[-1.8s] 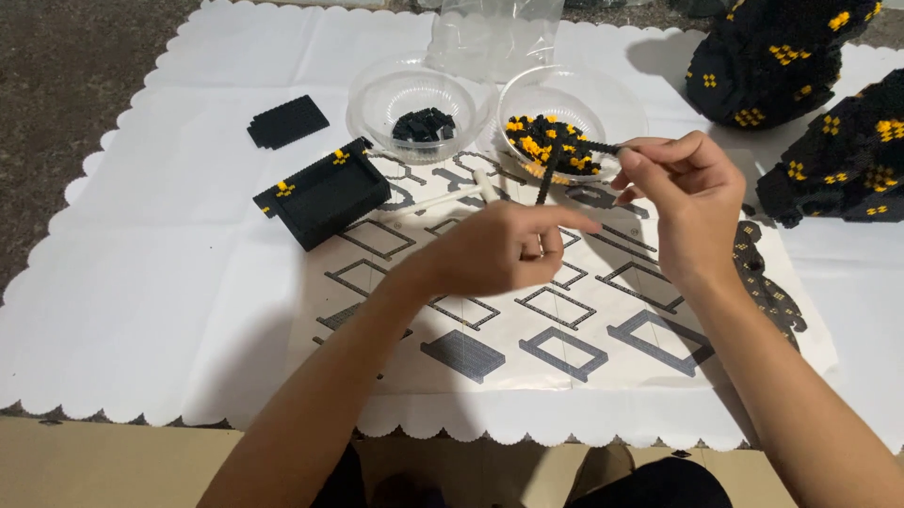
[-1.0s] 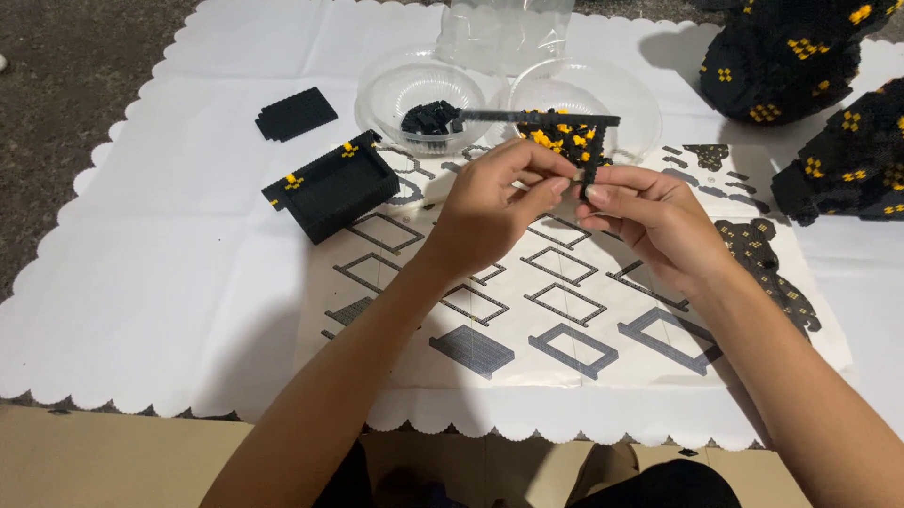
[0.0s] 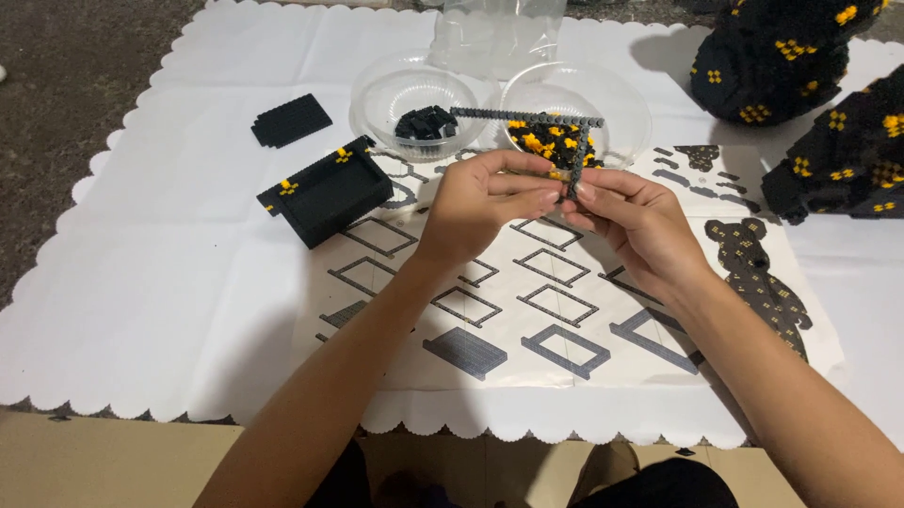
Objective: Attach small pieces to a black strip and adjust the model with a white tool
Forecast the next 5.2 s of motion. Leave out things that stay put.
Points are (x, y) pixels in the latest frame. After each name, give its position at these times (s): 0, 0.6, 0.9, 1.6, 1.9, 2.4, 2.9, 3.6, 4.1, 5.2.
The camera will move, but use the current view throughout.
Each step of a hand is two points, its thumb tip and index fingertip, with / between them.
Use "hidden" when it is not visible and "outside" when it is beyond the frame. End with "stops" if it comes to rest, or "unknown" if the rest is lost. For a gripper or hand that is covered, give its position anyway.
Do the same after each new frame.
black brick strip frame: (578, 127) (576, 129) (575, 131) (567, 133) (560, 136) (563, 136) (572, 141) (596, 130) (588, 132) (568, 144)
left hand: (556, 199)/(548, 168) (560, 194)/(548, 167) (561, 194)/(548, 168) (556, 198)/(555, 176) (550, 199)/(553, 181) (555, 203)/(554, 195) (554, 204)/(560, 199) (560, 193)/(572, 184) (555, 198)/(568, 190) (550, 210)/(556, 205)
right hand: (584, 190)/(573, 178) (581, 190)/(572, 178) (579, 192)/(570, 179) (573, 198)/(566, 181) (571, 198)/(564, 183) (568, 201)/(563, 186) (570, 202)/(563, 193) (581, 187)/(573, 184) (582, 189)/(571, 186) (568, 201)/(564, 194)

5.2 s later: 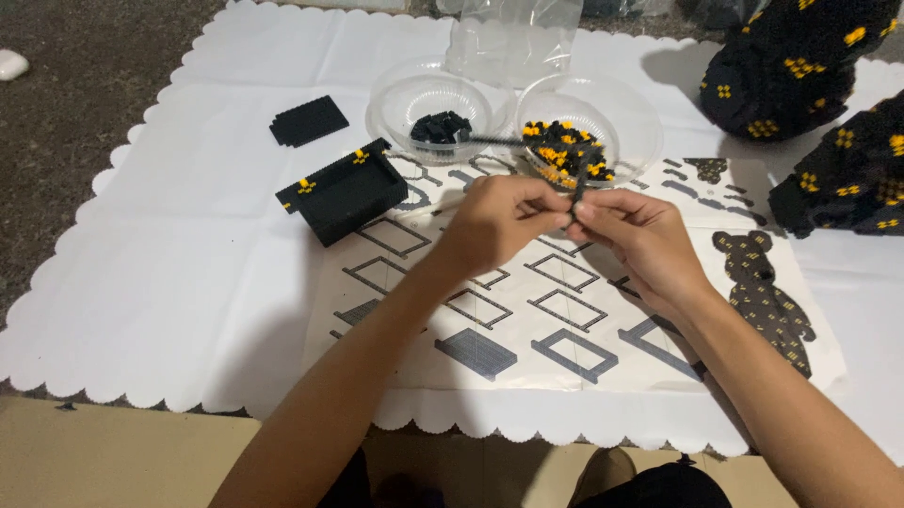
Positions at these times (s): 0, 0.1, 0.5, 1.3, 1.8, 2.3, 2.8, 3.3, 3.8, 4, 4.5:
black brick strip frame: (581, 152) (564, 166) (520, 229) (517, 225) (527, 251) stops
small white hammer tool: hidden hidden (490, 188) (504, 164) (527, 226) (546, 241) (554, 237) (542, 241) stops
left hand: (562, 216)/(568, 211) (562, 220)/(564, 221) (464, 167)/(467, 161) (482, 166)/(486, 174) (517, 218)/(506, 234) (536, 235)/(513, 247) (545, 230)/(540, 234) (526, 234)/(523, 232) stops
right hand: (578, 208)/(574, 201) (574, 219)/(563, 207) (548, 258)/(540, 214) (544, 272)/(524, 235) (543, 273)/(529, 223) (547, 275)/(533, 214) (540, 275)/(529, 213) (537, 282)/(529, 216) stops

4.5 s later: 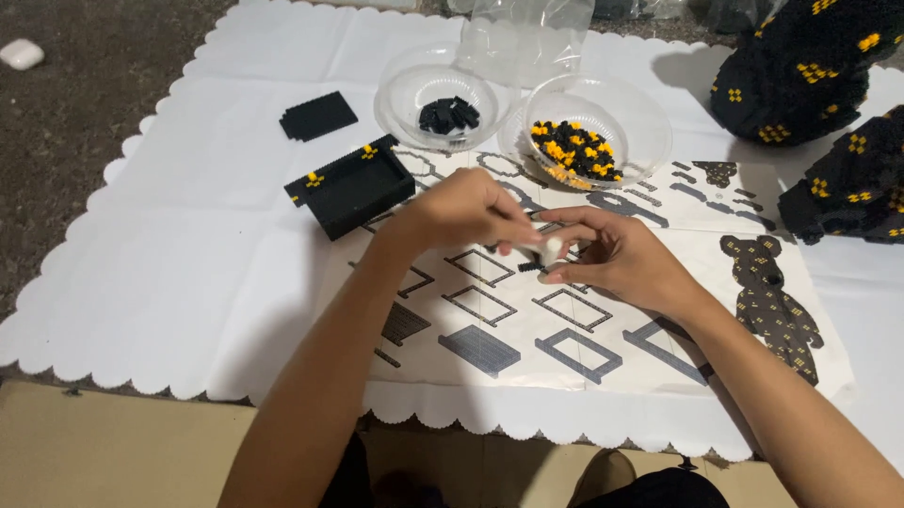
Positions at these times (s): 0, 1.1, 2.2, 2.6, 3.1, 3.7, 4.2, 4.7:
black brick strip frame: (534, 260) (535, 264) (516, 259) (521, 273) (547, 232) (536, 222) stops
small white hammer tool: (547, 248) (545, 249) (514, 192) (503, 173) hidden hidden hidden hidden
left hand: (533, 242)/(532, 241) (530, 237)/(530, 234) (532, 203)/(537, 195) (551, 253)/(555, 233) (550, 210)/(557, 172) (551, 171)/(548, 169) (546, 157)/(550, 164) (545, 163)/(547, 163)
right hand: (541, 287)/(538, 219) (540, 287)/(538, 223) (556, 260)/(549, 224) (559, 247)/(557, 214) (573, 230)/(568, 203) (583, 240)/(583, 223) (590, 239)/(589, 221) (591, 240)/(588, 220)

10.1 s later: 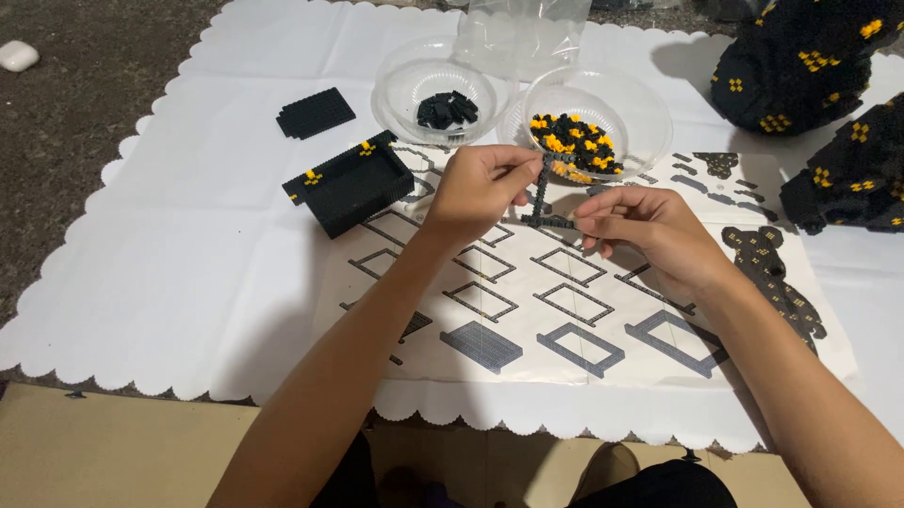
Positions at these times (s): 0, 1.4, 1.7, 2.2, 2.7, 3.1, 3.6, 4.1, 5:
left hand: (535, 167)/(545, 161) (487, 169)/(462, 157) (487, 170)/(465, 131) (507, 150)/(485, 124) (472, 142)/(468, 135) (466, 156)/(473, 149) (461, 155)/(467, 137) (460, 158)/(471, 142) (462, 155)/(481, 139)

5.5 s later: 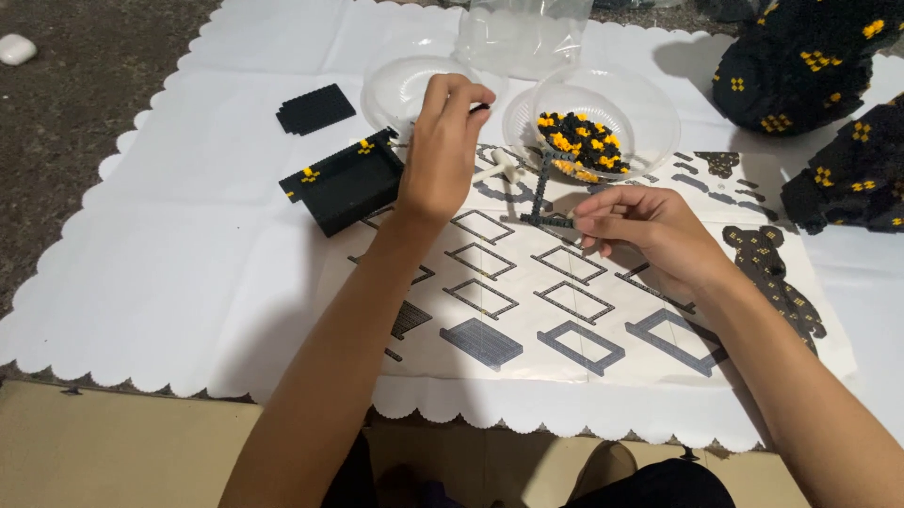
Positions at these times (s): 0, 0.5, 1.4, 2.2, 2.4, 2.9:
black brick strip frame: (537, 210) (534, 215) (529, 226) (533, 252) (533, 249) (525, 243)
small black brick: (479, 107) (542, 137) (554, 155) (581, 192) (587, 201) (591, 191)
left hand: (480, 113)/(489, 101) (544, 144)/(543, 126) (548, 150)/(550, 137) (573, 208)/(587, 199) (568, 206)/(578, 177) (545, 211)/(560, 169)
right hand: (586, 224)/(577, 214) (583, 233)/(575, 218) (578, 243)/(569, 226) (586, 218)/(578, 195) (590, 216)/(585, 194) (601, 196)/(589, 178)

